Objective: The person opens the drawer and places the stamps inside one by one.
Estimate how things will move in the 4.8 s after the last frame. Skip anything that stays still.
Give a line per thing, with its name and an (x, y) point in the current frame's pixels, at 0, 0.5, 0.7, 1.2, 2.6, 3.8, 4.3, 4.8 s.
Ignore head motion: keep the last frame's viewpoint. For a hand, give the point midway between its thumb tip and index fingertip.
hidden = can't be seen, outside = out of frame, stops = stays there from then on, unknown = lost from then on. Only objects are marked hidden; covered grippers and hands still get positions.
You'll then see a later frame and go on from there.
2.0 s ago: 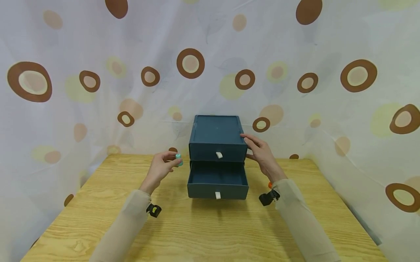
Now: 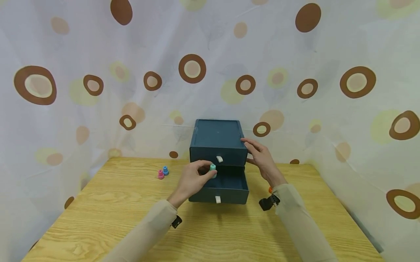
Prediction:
teal stamp: (213, 170) (220, 176) (222, 176) (229, 178) (233, 180) stops
left hand: (221, 168) (227, 173) (229, 174) (235, 176) (234, 176) (214, 162) (204, 161) (194, 162)

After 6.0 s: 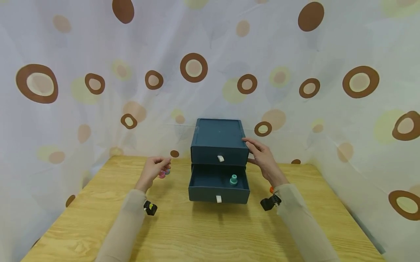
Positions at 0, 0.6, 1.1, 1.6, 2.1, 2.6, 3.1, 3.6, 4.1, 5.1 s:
pink stamp: (162, 175) (162, 175) (162, 175) (162, 175) (162, 175) (162, 175) (163, 174) (164, 169) (169, 163) (177, 158)
left hand: (178, 160) (171, 160) (170, 162) (170, 167) (170, 170) (171, 172) (171, 170) (173, 165) (177, 160) (186, 156)

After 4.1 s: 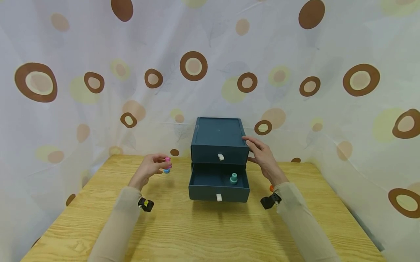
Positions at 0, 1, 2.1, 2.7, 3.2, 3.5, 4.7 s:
pink stamp: (169, 162) (177, 157) (185, 157) (194, 161) (205, 166) (211, 168) (221, 177)
left hand: (177, 159) (186, 155) (194, 156) (203, 159) (213, 164) (218, 166) (228, 174)

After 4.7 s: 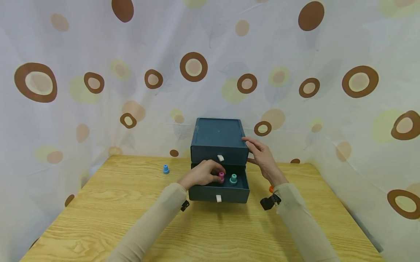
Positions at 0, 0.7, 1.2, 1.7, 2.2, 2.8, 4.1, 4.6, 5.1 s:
left hand: (228, 175) (229, 173) (226, 171) (222, 167) (215, 160) (202, 162) (187, 166) (180, 165) (175, 165)

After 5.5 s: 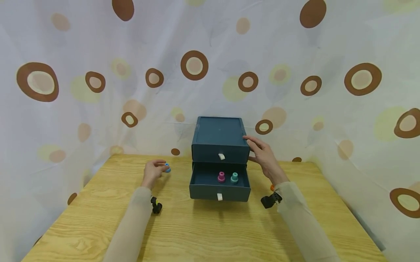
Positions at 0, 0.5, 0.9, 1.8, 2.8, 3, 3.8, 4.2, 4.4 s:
blue stamp: (167, 168) (167, 168) (167, 168) (168, 171) (170, 166) (169, 164) (178, 159) (185, 160) (187, 161)
left hand: (174, 162) (173, 162) (174, 162) (177, 167) (177, 161) (178, 160) (186, 156) (193, 156) (195, 158)

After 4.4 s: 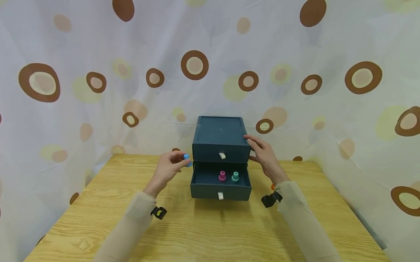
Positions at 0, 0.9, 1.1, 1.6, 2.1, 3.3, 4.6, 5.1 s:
blue stamp: (188, 160) (204, 165) (207, 166) (212, 170) (212, 173) stops
left hand: (196, 157) (211, 162) (214, 163) (219, 167) (219, 169) (217, 166) (227, 190) (228, 196)

